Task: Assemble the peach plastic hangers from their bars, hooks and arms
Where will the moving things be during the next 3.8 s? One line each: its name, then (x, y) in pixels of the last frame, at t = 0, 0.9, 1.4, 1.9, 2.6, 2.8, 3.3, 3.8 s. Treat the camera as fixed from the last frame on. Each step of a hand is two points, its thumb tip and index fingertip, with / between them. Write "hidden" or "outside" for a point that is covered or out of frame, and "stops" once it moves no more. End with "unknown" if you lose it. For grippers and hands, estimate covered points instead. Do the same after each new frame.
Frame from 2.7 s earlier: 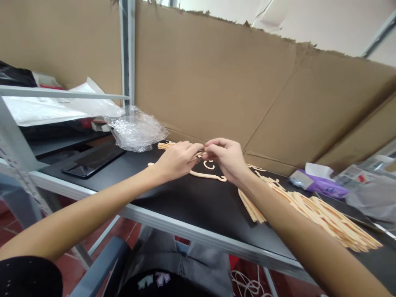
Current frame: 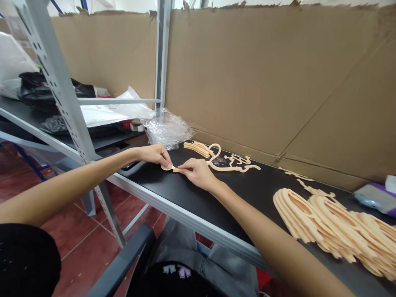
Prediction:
right hand: (180, 170)/(174, 171) (181, 171)/(177, 174) (181, 171)/(177, 176) (183, 170)/(179, 173) (181, 167)/(178, 170) (187, 167)/(183, 170) (244, 178)/(235, 172) (236, 179)/(230, 181)

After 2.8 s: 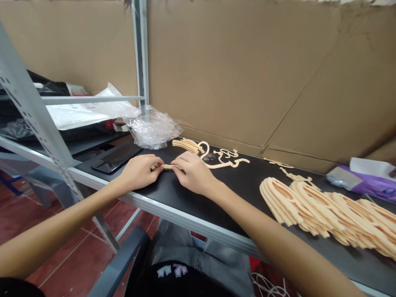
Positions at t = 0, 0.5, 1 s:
right hand: (175, 166)/(172, 169) (232, 171)/(223, 167) (224, 174)/(219, 176)

